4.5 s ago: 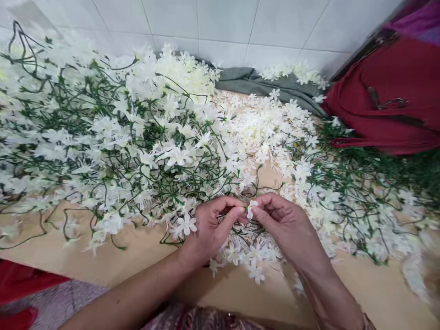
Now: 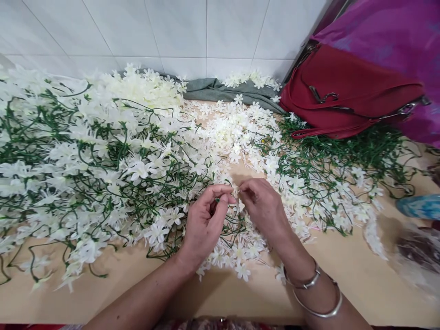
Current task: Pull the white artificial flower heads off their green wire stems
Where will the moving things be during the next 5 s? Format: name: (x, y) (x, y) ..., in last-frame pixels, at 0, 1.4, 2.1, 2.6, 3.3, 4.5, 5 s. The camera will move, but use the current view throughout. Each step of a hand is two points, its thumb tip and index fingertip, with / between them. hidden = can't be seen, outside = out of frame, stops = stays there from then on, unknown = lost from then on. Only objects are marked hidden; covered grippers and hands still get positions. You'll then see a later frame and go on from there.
white flower head: (235, 191) (233, 191) (235, 190) (239, 194) (241, 195) (243, 198) (237, 200)
left hand: (226, 197)/(231, 194) (232, 194)/(232, 192) (231, 194)/(232, 194) (231, 201)/(235, 197) (234, 202)/(237, 197) (234, 200)/(237, 199) (232, 201)/(234, 205)
right hand: (243, 191)/(241, 197) (240, 196)/(238, 197) (238, 194)/(237, 197) (240, 194)/(242, 195) (242, 196)/(247, 199) (243, 200)/(248, 200) (236, 200)/(242, 204)

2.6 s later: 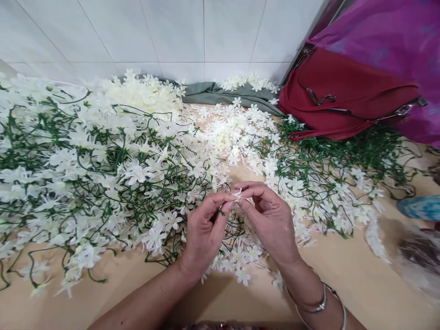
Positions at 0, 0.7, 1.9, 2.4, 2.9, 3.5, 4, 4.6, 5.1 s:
green wire stem: (225, 206) (229, 205) (231, 206) (228, 199) (229, 198) (230, 198) (227, 196) (226, 194) (225, 205)
left hand: (230, 205)/(234, 201) (233, 206)/(236, 200) (233, 203)/(236, 203) (231, 204)/(234, 208) (233, 201)/(236, 204) (231, 200)/(234, 206) (230, 199)/(232, 206) (228, 197)/(228, 192) (219, 201)/(231, 191)
right hand: (238, 198)/(240, 198) (241, 199)/(245, 203) (242, 203)/(247, 203) (235, 204)/(241, 207) (239, 202)/(241, 196) (237, 200)/(240, 203) (232, 198)/(236, 203) (244, 191)/(247, 191) (241, 186)/(237, 191)

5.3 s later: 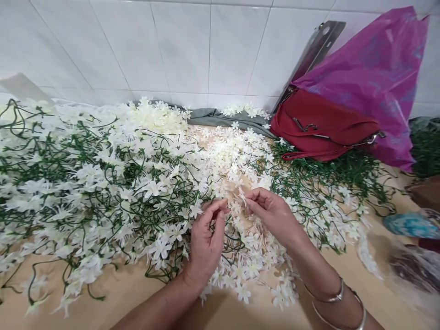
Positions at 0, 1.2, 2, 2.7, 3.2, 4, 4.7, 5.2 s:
green wire stem: (219, 210) (233, 209) (235, 210) (239, 211) (236, 209) (239, 211) stops
white flower head: (242, 195) (241, 199) (242, 200) (248, 202) (242, 201) (247, 207) (250, 207) (250, 209)
left hand: (222, 212)/(228, 202) (239, 205)/(244, 207) (241, 196)/(238, 203) (244, 201)/(243, 206) (239, 198)/(241, 197) (246, 206)/(241, 204) (247, 209)/(247, 210) (248, 209)/(247, 209)
right hand: (244, 200)/(245, 203) (262, 198)/(261, 197) (250, 203)/(251, 197) (253, 199)/(253, 202) (251, 204)/(246, 204) (250, 205)/(248, 207) (251, 209)/(248, 199) (250, 206)/(251, 207)

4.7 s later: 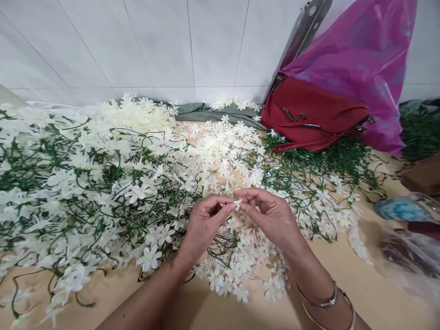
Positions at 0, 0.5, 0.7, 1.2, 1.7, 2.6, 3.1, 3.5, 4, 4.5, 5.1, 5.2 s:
green wire stem: (228, 207) (228, 207) (226, 206) (227, 206) (227, 197) (223, 195) (220, 184) (225, 193) (233, 192) (234, 194) (235, 198) (235, 198)
white flower head: (238, 204) (238, 205) (236, 204) (235, 202) (247, 198) (246, 205) (249, 203) (241, 209) (247, 207) (245, 214) stops
left hand: (235, 205)/(236, 206) (236, 205)/(236, 205) (235, 204)/(235, 202) (238, 203)/(236, 207) (226, 198)/(235, 194) (228, 201)/(241, 198) (224, 198)/(223, 213) (223, 201)/(228, 212) (235, 208)/(233, 219) (238, 208)/(236, 220) stops
right hand: (239, 205)/(236, 195) (238, 202)/(240, 203) (238, 201)/(240, 203) (236, 201)/(239, 198) (248, 192)/(250, 195) (245, 201)/(245, 205) (248, 201)/(250, 202) (242, 208)/(240, 204) (246, 205)/(245, 206) (245, 212)/(247, 213) (243, 214)/(247, 214) (242, 214)/(246, 215)

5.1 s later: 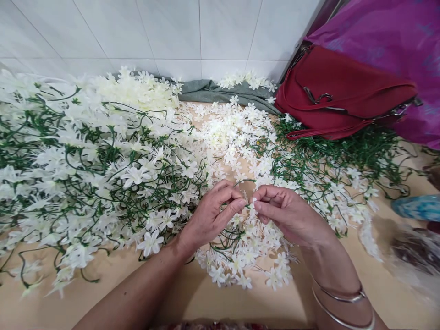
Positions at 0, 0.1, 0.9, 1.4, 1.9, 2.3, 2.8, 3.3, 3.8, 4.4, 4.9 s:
green wire stem: (243, 187) (243, 187) (237, 186) (240, 186) (240, 190) (240, 191) (228, 196) hidden hidden hidden hidden
white flower head: (253, 207) (253, 207) (243, 200) (247, 196) (247, 199) (249, 199) (260, 183) hidden hidden hidden hidden
left hand: (245, 200)/(242, 213) (245, 200)/(241, 213) (240, 195)/(241, 208) (241, 197)/(241, 208) (243, 201)/(240, 211) (243, 200)/(242, 210) (215, 177)/(229, 164) (197, 191)/(196, 154) (233, 179)/(249, 177) (251, 176)/(249, 179) (255, 179)/(255, 182)
right hand: (252, 204)/(254, 205) (251, 204)/(254, 206) (242, 196)/(244, 199) (248, 196)/(247, 194) (246, 201)/(249, 201) (247, 201)/(248, 199) (277, 177)/(267, 175) (249, 187)/(251, 185) (260, 183)/(260, 188) (263, 180)/(268, 182) (259, 181)/(266, 170)

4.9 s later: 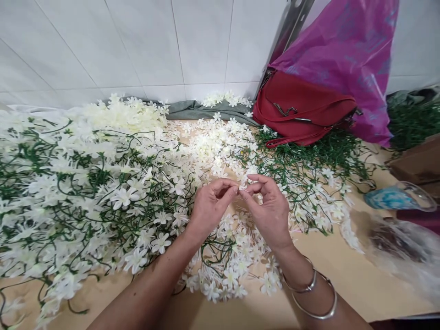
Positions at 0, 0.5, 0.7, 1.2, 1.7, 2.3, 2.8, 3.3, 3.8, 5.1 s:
small white flower piece: (241, 187) (243, 186) (243, 187) (247, 186) (244, 189) (241, 192) (245, 191) (246, 193) (283, 183) (269, 179)
green stem with white blossom: hidden hidden hidden (206, 170) (223, 174) hidden hidden hidden hidden hidden
bunch of green stems: hidden hidden hidden (260, 165) (260, 165) (260, 165) (252, 159) (239, 183) (257, 189) (257, 189)
left hand: (238, 188)/(239, 190) (232, 181)/(229, 173) (211, 163)/(207, 151) (204, 173)/(213, 173) (221, 160)/(217, 156) (92, 148)/(58, 104) (246, 169)/(251, 153) (220, 191)/(227, 195) (242, 208)/(240, 198) (231, 183)/(226, 183)
right hand: (242, 189)/(248, 178) (250, 186)/(249, 190) (249, 188)/(249, 193) (253, 190)/(253, 195) (250, 191)/(251, 197) (245, 192)/(247, 197) (245, 192)/(248, 197) (249, 192)/(251, 197) (278, 180)/(283, 186) (271, 180)/(267, 181)

